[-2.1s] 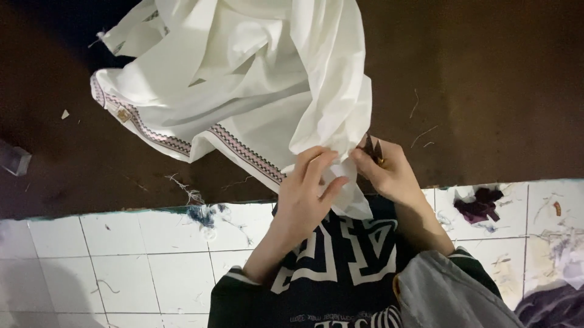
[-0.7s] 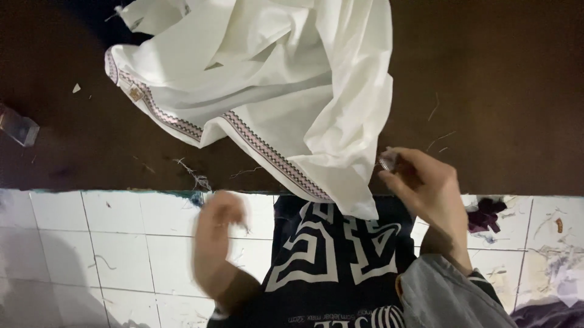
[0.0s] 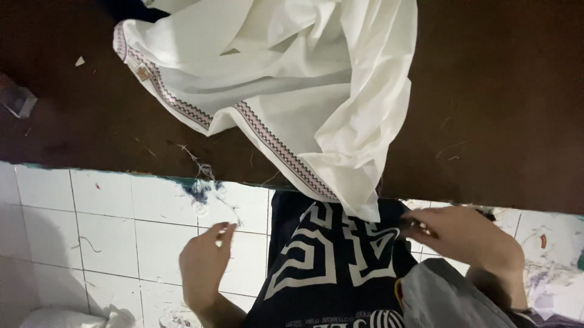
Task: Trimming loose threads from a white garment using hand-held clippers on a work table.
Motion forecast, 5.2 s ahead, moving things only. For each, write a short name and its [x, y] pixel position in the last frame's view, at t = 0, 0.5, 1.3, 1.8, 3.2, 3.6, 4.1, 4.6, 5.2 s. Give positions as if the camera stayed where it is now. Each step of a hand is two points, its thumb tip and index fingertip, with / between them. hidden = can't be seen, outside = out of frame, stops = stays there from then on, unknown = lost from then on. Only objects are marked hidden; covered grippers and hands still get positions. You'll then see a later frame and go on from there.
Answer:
metal thread clippers: [416, 225] [396, 195] [415, 194] [396, 186] [407, 173] [387, 181] [469, 223] [400, 199] [409, 207]
left hand: [234, 226]/[228, 226] [269, 185]/[270, 186] [371, 164]/[356, 157] [340, 155]/[345, 157] [338, 160]/[340, 166] [229, 173]/[232, 172] [310, 163]/[297, 152] [329, 174]/[323, 172] [342, 175]/[329, 165]
right hand: [403, 234]/[402, 227] [389, 209]/[385, 182] [393, 197]/[394, 177] [383, 197]/[389, 169] [397, 188]/[408, 164] [377, 192]/[385, 169] [460, 221]/[451, 218] [389, 205]/[392, 182] [393, 204]/[387, 205]

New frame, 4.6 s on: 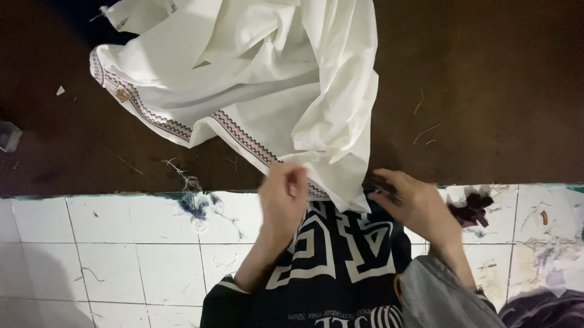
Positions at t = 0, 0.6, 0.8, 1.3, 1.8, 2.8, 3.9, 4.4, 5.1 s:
white garment with embroidered trim: [262, 77] [264, 80] [266, 81] [268, 84] [268, 84] [264, 80] [269, 77] [272, 88] [270, 92]
metal thread clippers: [384, 189] [393, 195] [392, 197] [383, 210] [375, 199] [354, 199] [405, 152] [401, 144] [397, 144]
left hand: [311, 172]/[305, 170] [324, 172]/[311, 163] [379, 208]/[372, 190] [343, 179]/[344, 180] [349, 185]/[348, 188] [304, 148]/[290, 139] [272, 151]/[235, 127] [193, 191]/[177, 185] [173, 213]/[152, 209]
right hand: [375, 196]/[374, 173] [378, 194]/[373, 195] [380, 198]/[378, 197] [375, 218]/[370, 198] [373, 210]/[372, 196] [352, 207]/[342, 178] [384, 144]/[380, 152] [379, 143]/[381, 154] [377, 140]/[381, 159]

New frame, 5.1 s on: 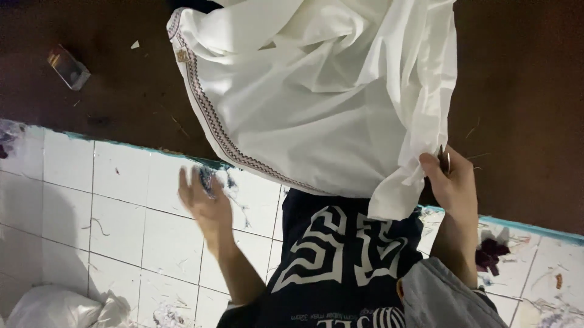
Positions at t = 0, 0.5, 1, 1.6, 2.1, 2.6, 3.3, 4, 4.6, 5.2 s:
white garment with embroidered trim: [333, 84] [404, 90] [431, 62] [481, 67] [533, 45] [525, 66] [529, 76] [528, 54] stops
metal thread clippers: [444, 159] hidden hidden [529, 153] hidden hidden [399, 130] [528, 67] outside [391, 61]
left hand: [209, 179]/[192, 170] [198, 75]/[186, 77] [240, 81]/[233, 80] [278, 61]/[268, 22] [273, 46]/[269, 11] [324, 141]/[322, 125] [328, 103]/[319, 85] [254, 41]/[271, 47] [260, 73]/[278, 67] [167, 152]/[124, 156]

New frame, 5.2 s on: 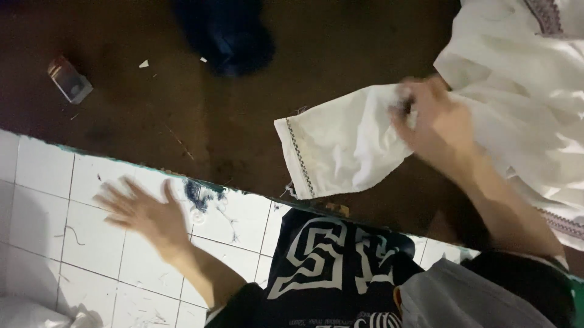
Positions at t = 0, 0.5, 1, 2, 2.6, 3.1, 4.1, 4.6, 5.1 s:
white garment with embroidered trim: [516, 105] [550, 134] [548, 140] [567, 136] [554, 144] [555, 138] [545, 135] [528, 128] [528, 128]
metal thread clippers: [404, 103] [479, 163] [376, 205] [363, 193] [349, 188] [362, 194] [354, 189] [387, 188] [363, 234]
small white fabric scrap: hidden hidden hidden hidden hidden hidden [337, 137] [314, 105] [314, 105]
left hand: [176, 174]/[131, 176] [367, 163]/[377, 139] [374, 170]/[375, 164] [362, 160]/[349, 144] [316, 78]/[311, 77] [357, 157]/[369, 153] [330, 124]/[335, 129] [311, 163]/[322, 137] [343, 203]/[343, 201]
right hand: [394, 114]/[400, 90] [464, 165]/[481, 148] [378, 200]/[380, 186] [361, 196]/[376, 188] [357, 192]/[364, 188] [364, 198]/[371, 189] [367, 187]/[373, 189] [373, 194]/[386, 178] [362, 221]/[350, 235]

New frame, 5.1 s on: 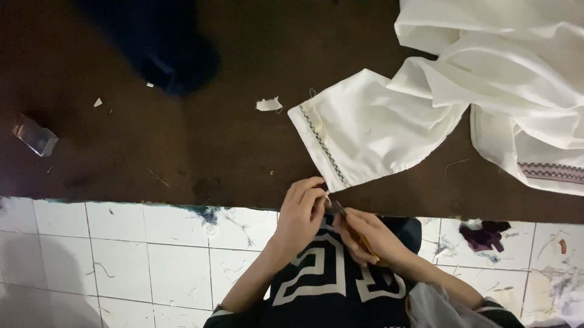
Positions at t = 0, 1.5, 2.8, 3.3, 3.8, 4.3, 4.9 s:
white garment with embroidered trim: [495, 77] [495, 77] [513, 72] [510, 73] [516, 74] [520, 73] [522, 71]
metal thread clippers: [349, 226] [370, 161] [336, 184] [336, 181] [341, 191] [355, 174] [377, 173]
left hand: [323, 198]/[323, 196] [315, 157]/[316, 158] [325, 129]/[318, 121] [322, 134]/[326, 123] [308, 109]/[304, 93] [321, 135]/[318, 131] [350, 180]/[349, 192]
right hand: [345, 213]/[336, 230] [359, 174]/[366, 159] [349, 181]/[349, 178] [351, 181]/[349, 176] [349, 188]/[352, 185] [353, 173]/[343, 166] [356, 174]/[359, 180]

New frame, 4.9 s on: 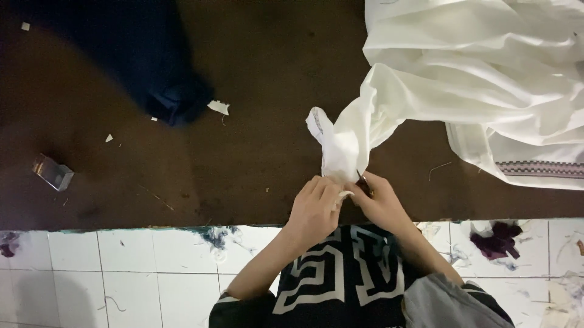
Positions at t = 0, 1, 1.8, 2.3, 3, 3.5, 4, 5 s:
white garment with embroidered trim: [474, 82] [468, 89] [490, 90] [471, 99] [468, 94] [462, 96] [458, 95] [482, 90]
metal thread clippers: [364, 184] [393, 190] [376, 206] [407, 214] [417, 195] [365, 193] [342, 199] [411, 201]
left hand: [337, 192]/[337, 203] [184, 263]/[153, 262] [353, 208]/[342, 225] [196, 211]/[207, 212] [339, 194]/[325, 189] [322, 199]/[321, 204] [320, 204]/[321, 207] [368, 191]/[368, 186]
right hand: [345, 186]/[348, 192] [373, 192]/[377, 195] [355, 208]/[364, 219] [379, 214]/[386, 229] [397, 194]/[399, 204] [355, 203]/[362, 188] [345, 209]/[346, 196] [393, 203]/[397, 189]

